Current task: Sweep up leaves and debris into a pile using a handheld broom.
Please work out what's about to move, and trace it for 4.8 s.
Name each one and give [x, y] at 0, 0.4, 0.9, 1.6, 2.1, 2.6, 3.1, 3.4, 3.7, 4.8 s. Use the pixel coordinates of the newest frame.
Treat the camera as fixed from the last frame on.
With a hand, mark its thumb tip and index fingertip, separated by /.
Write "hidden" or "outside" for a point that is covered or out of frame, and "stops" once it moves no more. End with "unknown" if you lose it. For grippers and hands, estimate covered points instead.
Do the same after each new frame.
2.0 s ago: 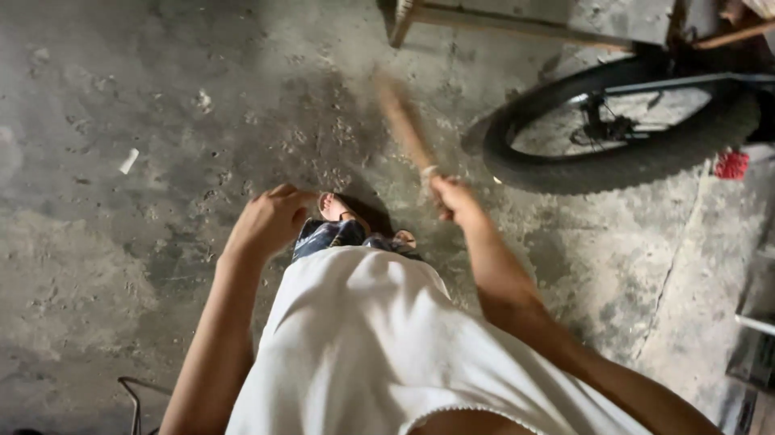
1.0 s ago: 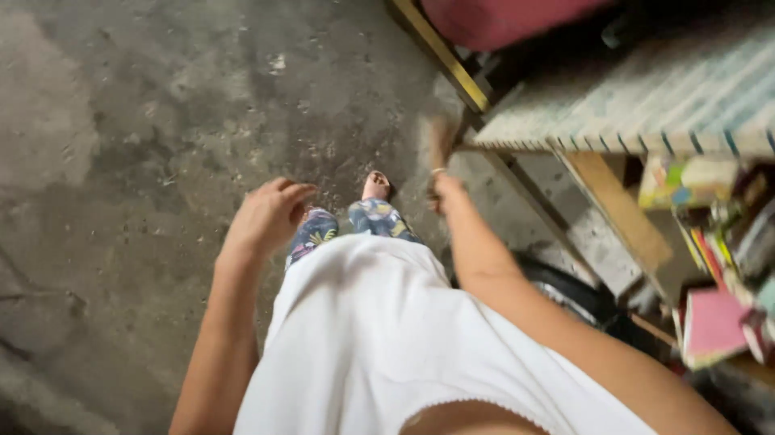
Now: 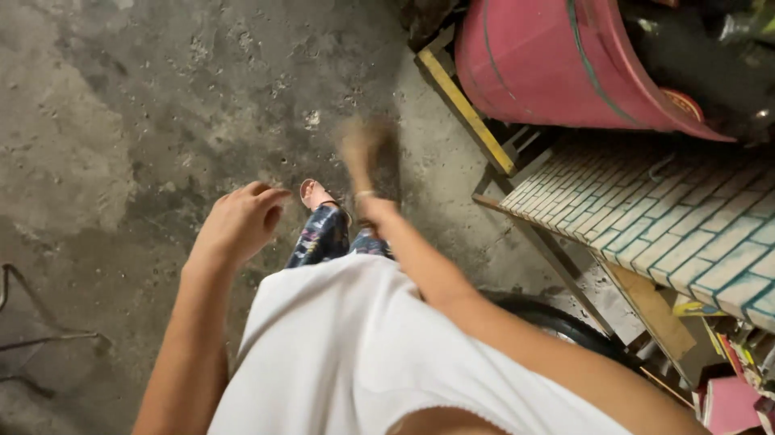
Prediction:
handheld stick broom: [361, 167] [392, 110] [268, 81] [220, 16] [254, 20] outside [267, 143] [337, 208] [235, 121] [129, 169]
left hand: [277, 208]/[291, 194] [246, 179]/[259, 165] [210, 157]/[221, 141] [207, 73]/[205, 48] [237, 83]/[230, 69] [255, 136]/[241, 123] [343, 218]/[328, 209] [340, 230]/[325, 224] [283, 218]/[271, 214] [224, 250]/[213, 245]
right hand: [378, 189]/[375, 203] [413, 154]/[413, 162] [336, 116]/[338, 124] [303, 22]/[313, 35] [282, 22]/[294, 37] outside/[215, 19] [317, 152]/[323, 152] [379, 153]/[373, 177] [252, 89]/[249, 79] [186, 149]/[184, 147]

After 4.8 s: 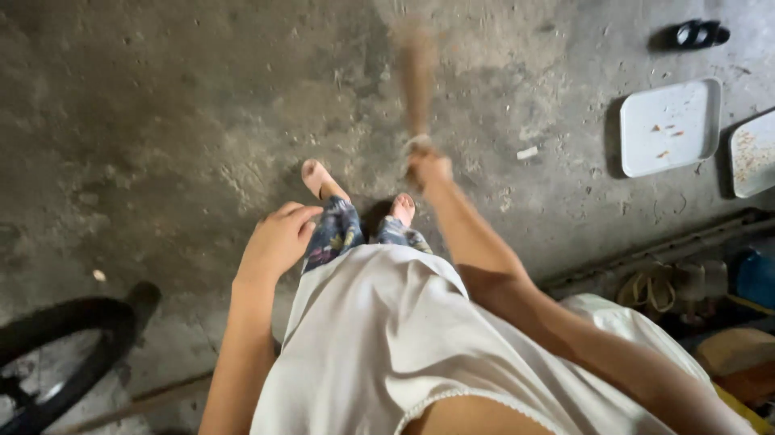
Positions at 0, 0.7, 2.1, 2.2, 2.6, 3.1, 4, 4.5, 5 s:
handheld stick broom: [417, 103] [442, 78] [250, 18] outside outside [170, 10] outside outside outside
left hand: [311, 223]/[319, 210] [209, 163]/[221, 151] outside outside outside outside outside outside outside
right hand: [410, 159]/[413, 155] [413, 119]/[421, 118] [292, 47]/[293, 58] [356, 36]/[353, 40] outside [214, 45]/[217, 56] outside outside outside

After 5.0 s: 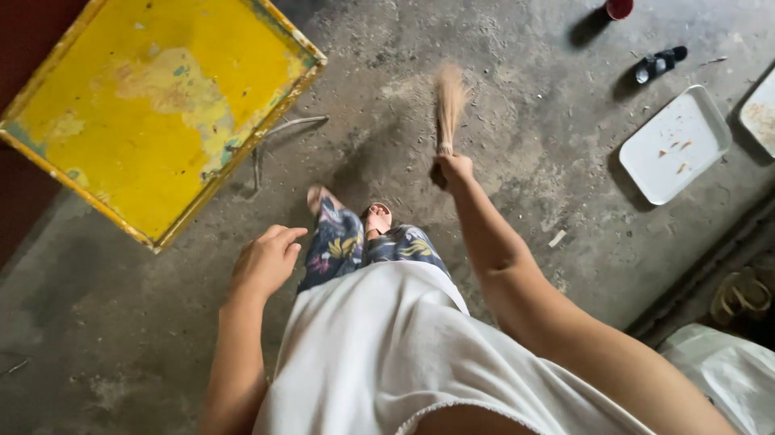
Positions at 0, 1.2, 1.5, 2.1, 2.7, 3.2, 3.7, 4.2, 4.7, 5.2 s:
handheld stick broom: [448, 121] [369, 67] outside outside outside outside outside outside outside outside
left hand: [298, 246]/[304, 232] [272, 65]/[283, 53] [286, 51]/[295, 41] outside outside outside outside outside outside outside
right hand: [429, 157]/[434, 160] [397, 108]/[395, 105] [416, 63]/[416, 58] outside outside outside outside outside outside outside

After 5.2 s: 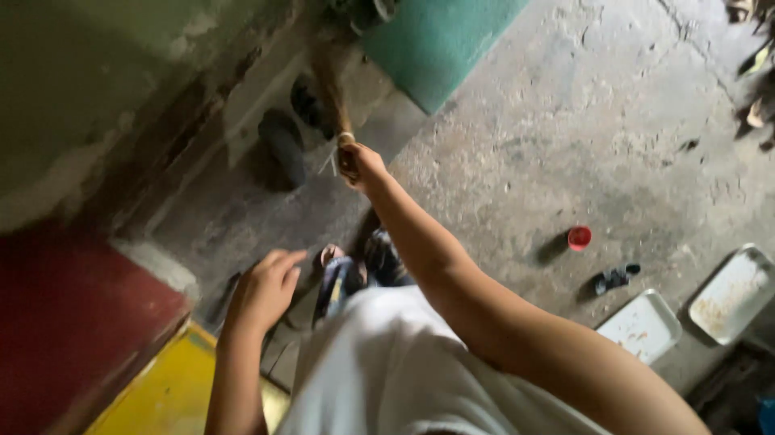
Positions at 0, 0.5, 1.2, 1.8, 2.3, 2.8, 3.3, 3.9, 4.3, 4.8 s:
handheld stick broom: [335, 106] [356, 109] [406, 175] [343, 202] [286, 203] [245, 244] [303, 178] [287, 178] [326, 186] [391, 208]
dark flip-flop: [282, 147] [282, 147] [282, 147] [282, 147] [282, 147] [230, 178] [246, 182] stops
small black strapped sandal: [310, 106] [310, 106] [310, 106] [310, 106] [310, 106] [310, 106] [310, 106] [289, 122] [275, 134] [256, 151]
left hand: [295, 271]/[301, 254] [310, 257]/[315, 242] [327, 249]/[333, 234] [253, 327]/[257, 311] [218, 370]/[220, 350] [220, 363]/[223, 345] [220, 367]/[222, 349] [240, 369]/[243, 352] [242, 361]/[245, 345] [246, 356]/[250, 339]
right hand: [348, 145]/[347, 147] [359, 139]/[352, 147] [433, 207]/[435, 214] [383, 234]/[381, 232] [313, 219]/[323, 223] [304, 274]/[304, 257] [342, 218]/[344, 211] [310, 215]/[310, 213] [335, 213]/[335, 212] [404, 241]/[407, 246]

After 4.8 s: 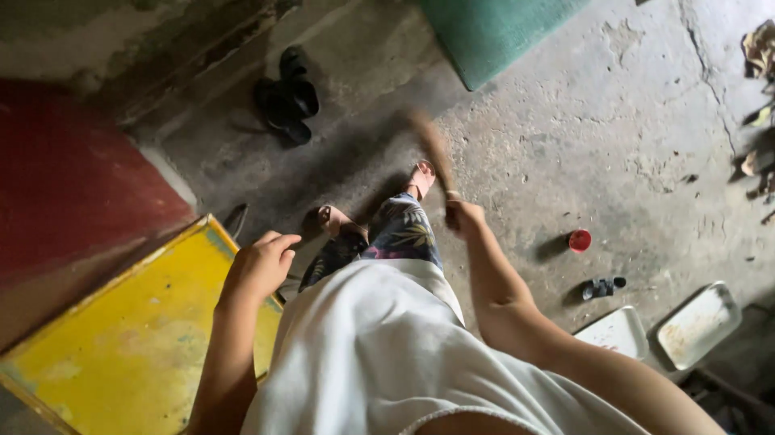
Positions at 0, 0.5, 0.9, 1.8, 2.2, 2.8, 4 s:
handheld stick broom: [436, 161] [403, 153] [548, 136] [537, 27] [567, 96] [558, 70] [700, 161]
left hand: [291, 251]/[296, 237] [356, 205]/[363, 194] [434, 174]/[440, 166] [558, 27]/[566, 29] outside outside [763, 29]/[756, 47]
right hand: [441, 196]/[442, 201] [432, 191]/[431, 194] [519, 183]/[518, 190] [507, 78]/[508, 82] [544, 126]/[542, 128] [554, 103]/[554, 109] [631, 162]/[626, 170]

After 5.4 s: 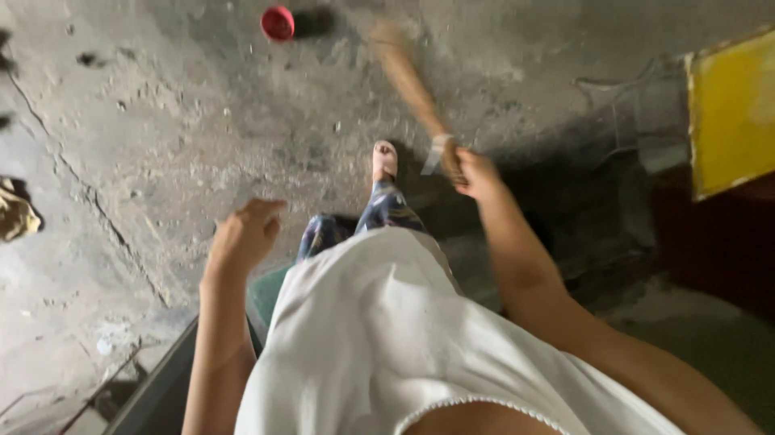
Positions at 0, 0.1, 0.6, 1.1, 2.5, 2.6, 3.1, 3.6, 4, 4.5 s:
handheld stick broom: [420, 103] [485, 99] [345, 116] [438, 56] outside outside outside outside [418, 61] [473, 195]
small dark blue-black strapped sandal: outside outside outside outside outside outside outside outside [400, 46] [455, 162]
left hand: [275, 218]/[284, 201] [289, 207]/[298, 191] [324, 176]/[333, 164] [275, 151]/[288, 141] [184, 46]/[194, 31] [187, 27]/[197, 10] [206, 40]/[212, 28] [188, 23]/[202, 7] [234, 55]/[251, 46] [330, 83]/[344, 81]
right hand: [458, 147]/[453, 158] [502, 133]/[495, 143] [367, 149]/[367, 154] [452, 94]/[448, 108] outside outside outside outside [426, 128]/[428, 131] [462, 250]/[464, 244]

